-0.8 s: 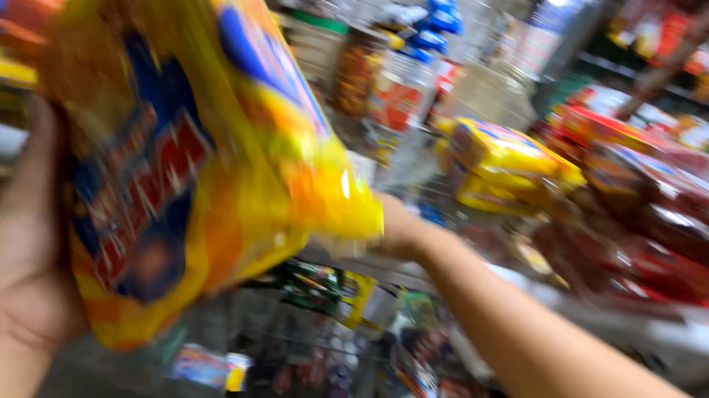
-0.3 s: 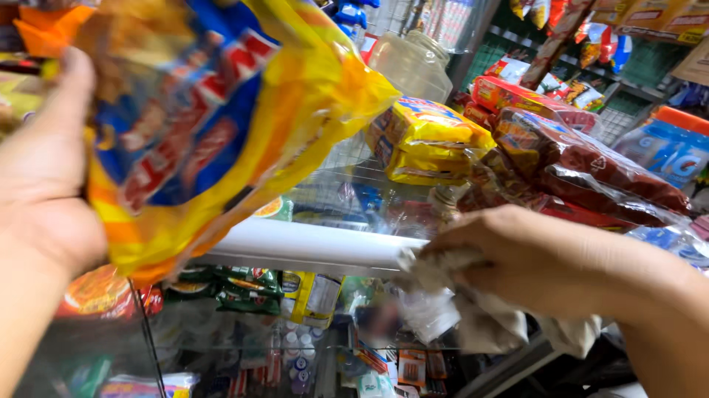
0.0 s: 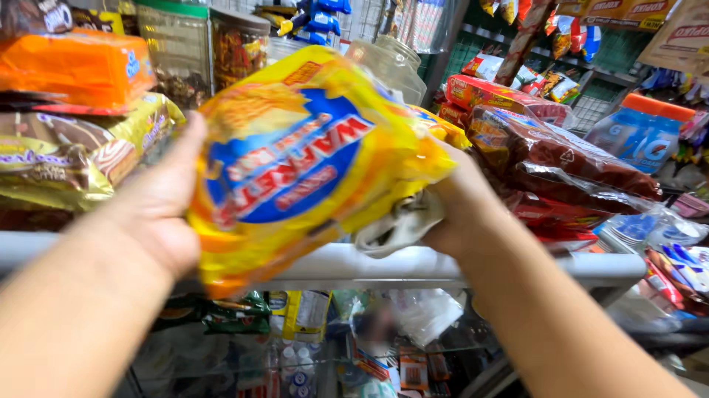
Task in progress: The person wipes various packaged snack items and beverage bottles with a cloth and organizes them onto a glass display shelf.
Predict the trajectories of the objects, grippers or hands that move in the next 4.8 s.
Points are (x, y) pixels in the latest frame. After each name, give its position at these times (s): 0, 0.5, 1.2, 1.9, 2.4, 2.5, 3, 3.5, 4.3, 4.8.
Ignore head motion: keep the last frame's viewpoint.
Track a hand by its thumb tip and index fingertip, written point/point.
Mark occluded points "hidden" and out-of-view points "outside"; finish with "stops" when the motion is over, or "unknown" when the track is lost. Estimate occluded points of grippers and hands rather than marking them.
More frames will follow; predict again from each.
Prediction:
yellow Wafrets wafer pack: (310, 166) (245, 122) (221, 180) (250, 169) (235, 174) (242, 157) (391, 88) (399, 100) stops
off-white wiping cloth: (399, 224) (204, 365) (294, 83) (349, 182) (343, 210) (343, 204) (332, 199) (287, 174) (280, 150) (255, 177)
dark brown cookie pack: (31, 18) (31, 18) (31, 18) (31, 18) (31, 18) (31, 18) outside outside outside (202, 176)
left hand: (200, 91)/(302, 105) (111, 74)/(207, 85) (234, 48)/(286, 62) (229, 157)/(204, 159) (192, 159)/(178, 154) (191, 137)/(194, 129) (377, 50)/(362, 61) outside outside (189, 206)/(186, 192)
right hand: (405, 129)/(375, 138) (293, 375)/(241, 373) (303, 80)/(277, 72) (339, 160)/(337, 157) (352, 165)/(341, 155) (371, 155)/(350, 159) (334, 191)/(344, 172) (276, 142)/(282, 124) (269, 132)/(263, 112) (223, 141)/(220, 133)

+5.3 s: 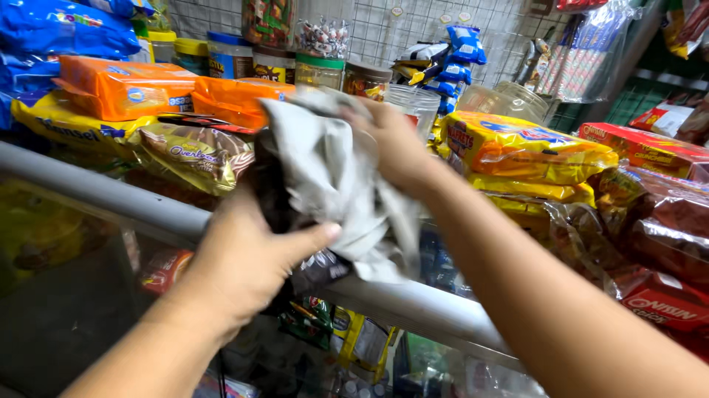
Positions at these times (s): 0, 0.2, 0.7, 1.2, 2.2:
off-white wiping cloth: (338, 182) (368, 178) (359, 242) (357, 296) (356, 234)
dark brown cookie pack: (294, 227) (316, 216) (312, 187) (268, 169) (139, 175)
left hand: (338, 227)/(318, 165) (350, 230)/(319, 161) (309, 223)/(299, 179) (233, 167)/(224, 144) (22, 170)/(35, 145)
right hand: (337, 112)/(331, 102) (353, 69)/(333, 80) (417, 114)/(403, 127) (419, 175)/(414, 190) (332, 201)/(312, 182)

